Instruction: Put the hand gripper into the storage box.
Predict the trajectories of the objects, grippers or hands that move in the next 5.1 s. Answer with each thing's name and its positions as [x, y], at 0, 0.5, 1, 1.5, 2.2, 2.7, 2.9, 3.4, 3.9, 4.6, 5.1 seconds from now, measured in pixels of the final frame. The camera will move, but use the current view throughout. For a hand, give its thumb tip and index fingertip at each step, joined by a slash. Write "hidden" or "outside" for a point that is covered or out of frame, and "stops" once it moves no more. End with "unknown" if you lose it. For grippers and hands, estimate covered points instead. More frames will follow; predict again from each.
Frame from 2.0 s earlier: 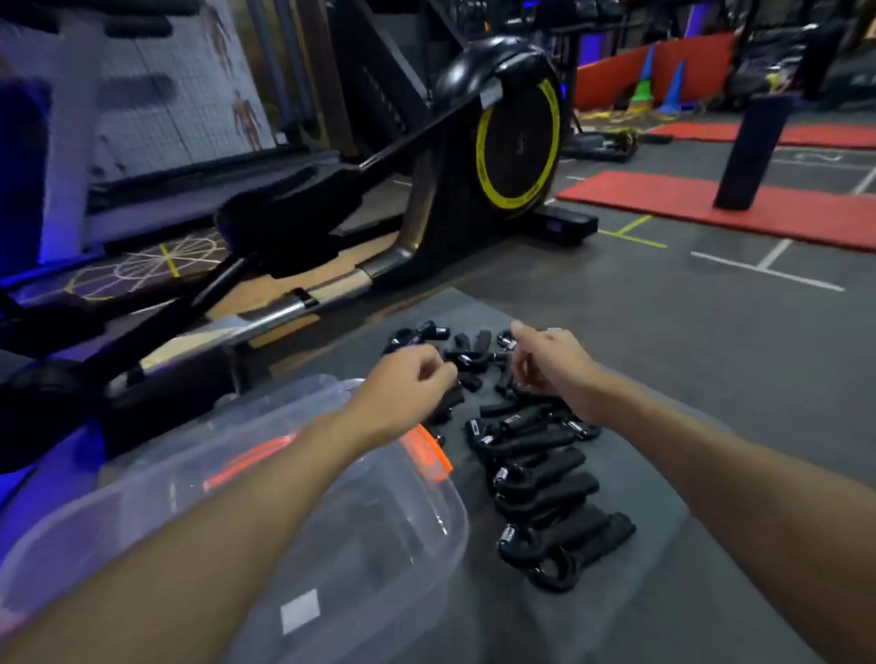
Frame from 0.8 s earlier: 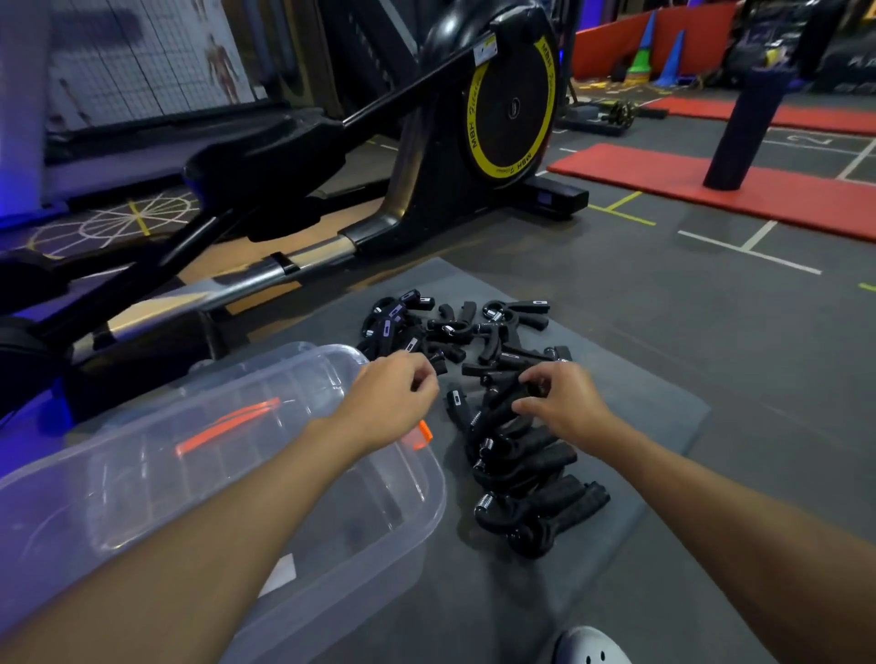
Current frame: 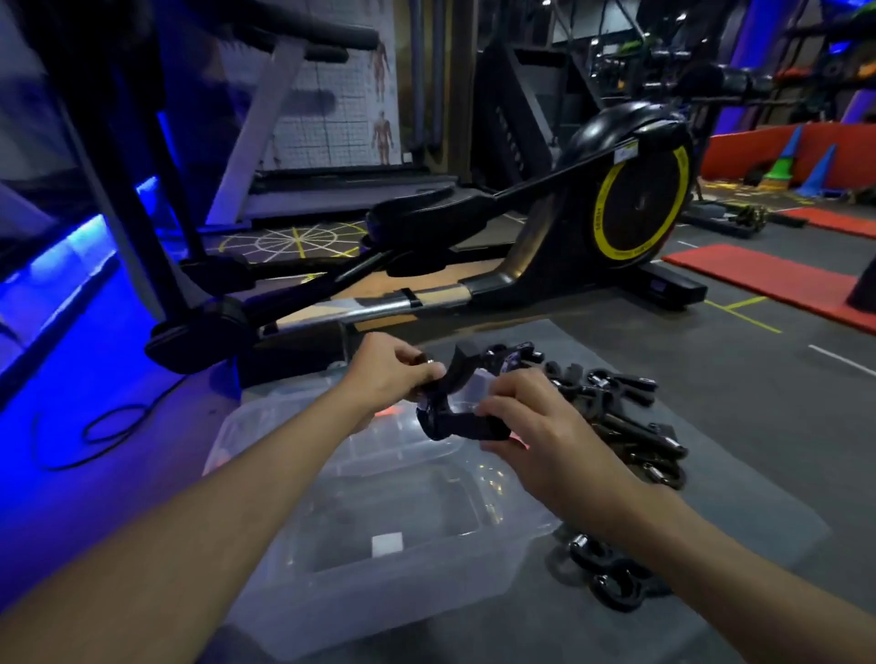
black hand gripper: [456, 404] [331, 443] [297, 482] [279, 533] [273, 536] [278, 526] stops
black hand gripper: [613, 494] [613, 494] [613, 494] [613, 494] [613, 494] [613, 494] [613, 494] [613, 494] [609, 499] [615, 462] [498, 402]
left hand: [440, 370]/[431, 376] [333, 406]/[329, 381] [266, 439]/[267, 415] [257, 425]/[264, 413] [256, 420]/[269, 410] [260, 416]/[274, 411] [314, 367]/[322, 364] [567, 466]/[553, 430] [565, 479]/[555, 437] [553, 439]/[551, 422] [476, 356]/[471, 383]
right hand: [480, 448]/[478, 410] [330, 496]/[330, 382] [279, 514]/[290, 429] [264, 563]/[276, 499] [260, 567]/[272, 498] [284, 519]/[299, 454] [368, 417]/[377, 395] [623, 493]/[630, 488] [621, 536]/[624, 513] [635, 482]/[639, 459] [518, 436]/[520, 409]

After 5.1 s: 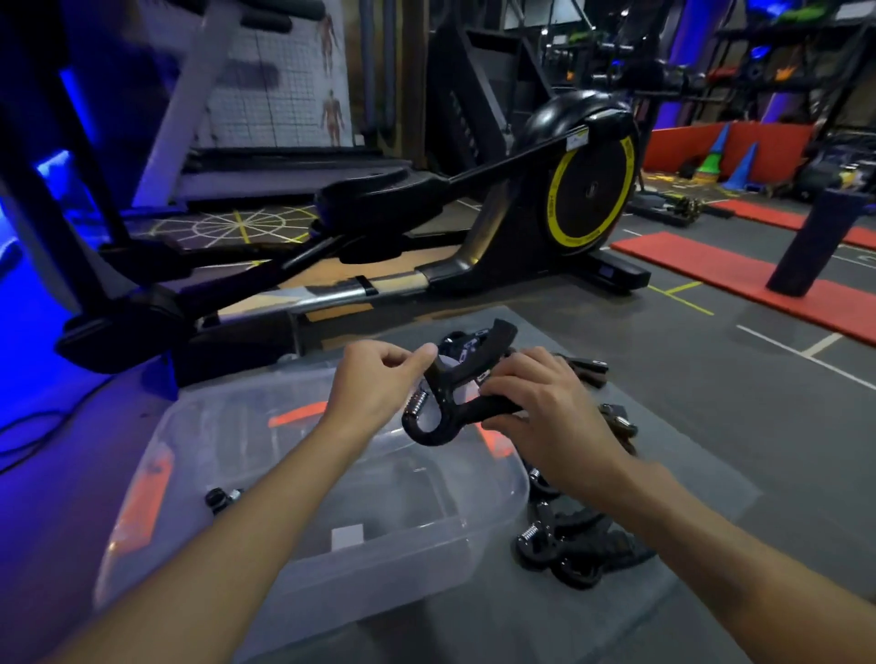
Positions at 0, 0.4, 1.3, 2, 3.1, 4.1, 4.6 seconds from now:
black hand gripper: [458, 390] [393, 393] [292, 462] [255, 536] [235, 538] [240, 533] [240, 533]
black hand gripper: [543, 486] [543, 486] [543, 486] [543, 486] [543, 486] [543, 486] [562, 473]
left hand: [434, 343]/[429, 371] [356, 352]/[359, 369] [256, 390]/[259, 370] [195, 442]/[205, 420] [190, 441]/[207, 425] [464, 393]/[458, 385] [525, 443]/[509, 411]
right hand: [479, 425]/[481, 397] [402, 416]/[426, 389] [276, 502]/[273, 401] [239, 567]/[246, 491] [205, 571]/[217, 494] [499, 376]/[495, 372] [563, 487]/[581, 459]

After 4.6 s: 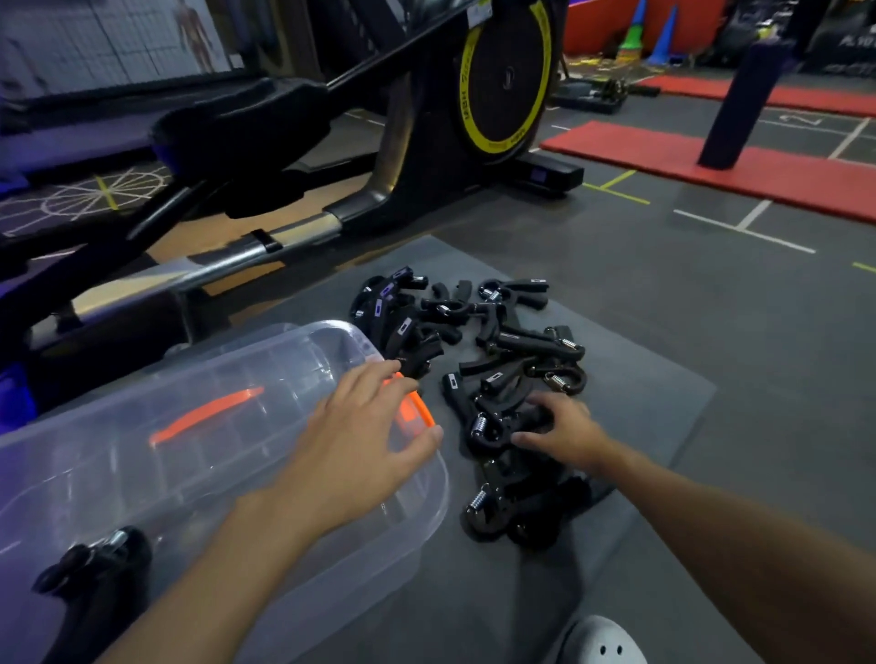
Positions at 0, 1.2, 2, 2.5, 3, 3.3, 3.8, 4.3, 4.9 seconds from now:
black hand gripper: [506, 426] [415, 346] outside outside [105, 610] [114, 603] [110, 614] [122, 591] [122, 591]
left hand: [436, 427]/[421, 378] [349, 316]/[345, 314] [41, 476]/[25, 433] outside outside outside outside [79, 416]/[116, 422] [446, 431]/[436, 396]
right hand: [509, 441]/[527, 401] [462, 359]/[492, 318] [35, 652]/[27, 426] outside [100, 643]/[97, 545] [110, 641]/[115, 542] outside/[113, 551] [177, 511]/[192, 447] [528, 443]/[530, 422]

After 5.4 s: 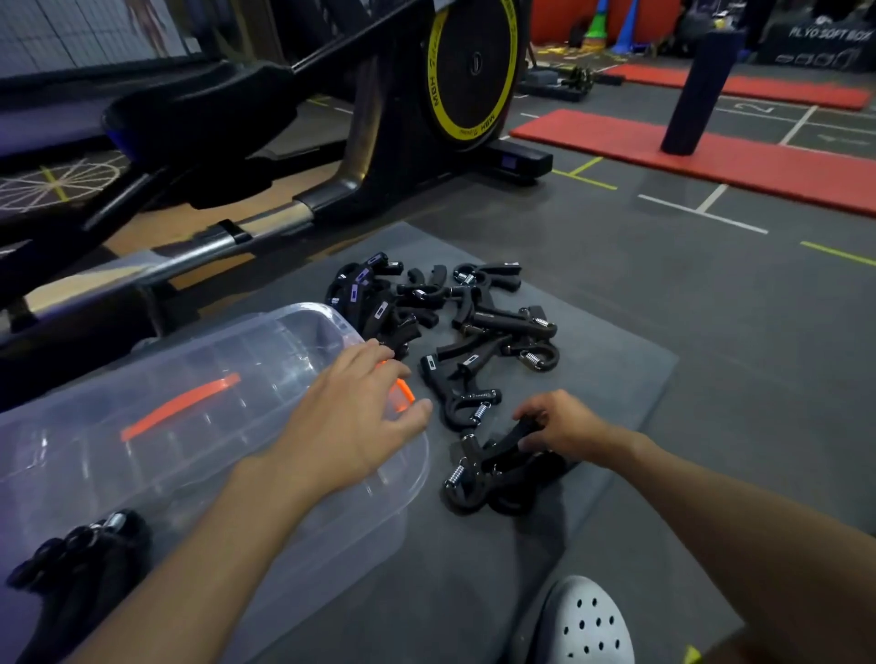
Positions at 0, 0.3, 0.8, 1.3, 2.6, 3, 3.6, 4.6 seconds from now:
black hand gripper: [493, 468] [499, 439] [452, 330] [301, 396] [152, 539] [166, 554] [158, 568] [148, 555]
left hand: [429, 401]/[414, 371] [441, 398]/[420, 369] [390, 323]/[376, 298] [247, 353]/[227, 348] outside outside outside [396, 363]/[402, 365]
right hand: [520, 450]/[515, 421] [514, 433]/[509, 409] [482, 334]/[467, 294] [280, 409]/[249, 381] [80, 622]/[72, 500] [119, 620]/[110, 519] [134, 615]/[95, 533] [471, 368]/[472, 334]

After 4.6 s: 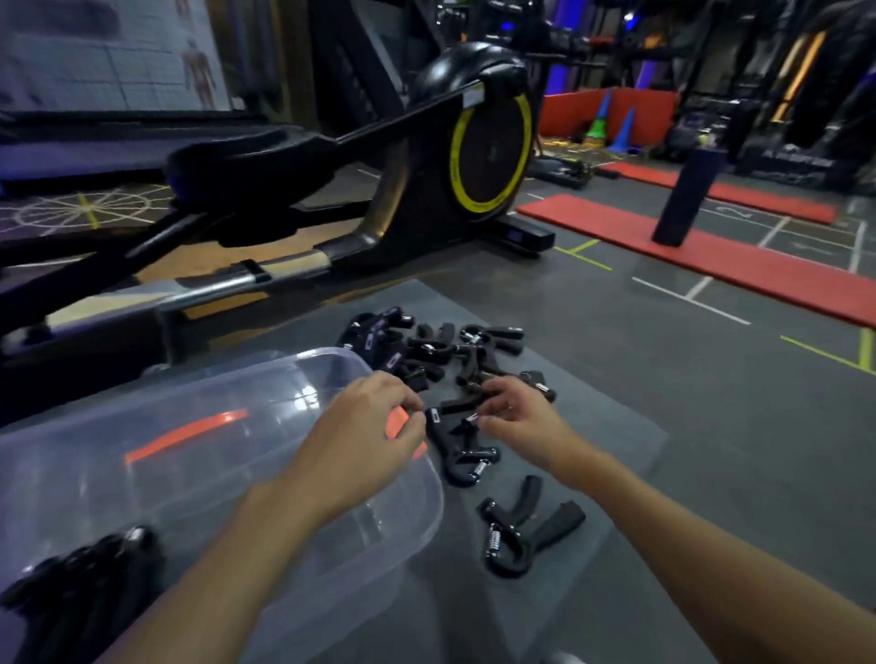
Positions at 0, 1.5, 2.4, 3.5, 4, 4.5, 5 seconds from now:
black hand gripper: [524, 528] [514, 541] [486, 393] [102, 501] [12, 556] [151, 573] [158, 591]
left hand: [423, 413]/[424, 415] [441, 434]/[440, 444] [427, 395]/[428, 372] [90, 424]/[85, 410] [9, 481]/outside outside outside
right hand: [482, 424]/[483, 392] [527, 535]/[535, 510] [493, 397]/[504, 377] [54, 568]/[73, 443] outside [105, 619]/[130, 512] [152, 628]/[140, 538]

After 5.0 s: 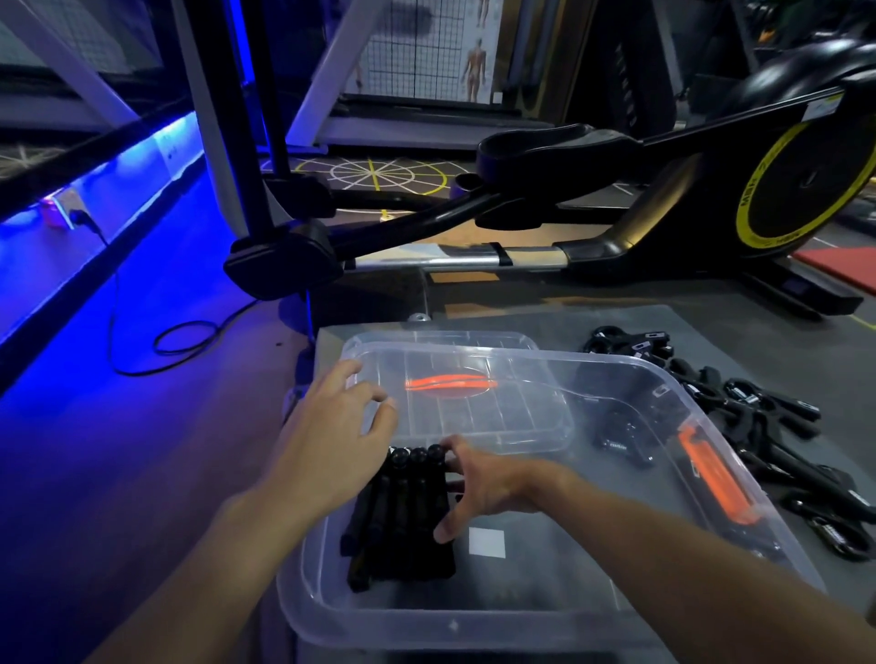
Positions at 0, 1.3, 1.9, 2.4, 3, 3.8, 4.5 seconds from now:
black hand gripper: [438, 509] [447, 490] stops
black hand gripper: [804, 531] [804, 531] [743, 527] [728, 550] [761, 589] [808, 554] [771, 421]
left hand: [385, 400]/[388, 395] [768, 424]/[737, 415] [789, 481]/[742, 445] [791, 481]/[744, 445] [791, 483]/[742, 446] [776, 476]/[750, 445] [700, 375]/[706, 343]
right hand: [444, 541]/[431, 458] [782, 456]/[776, 424] [734, 567]/[766, 527] [733, 594]/[743, 537] [757, 598]/[790, 585] [782, 557]/[819, 563] [726, 395]/[708, 415]

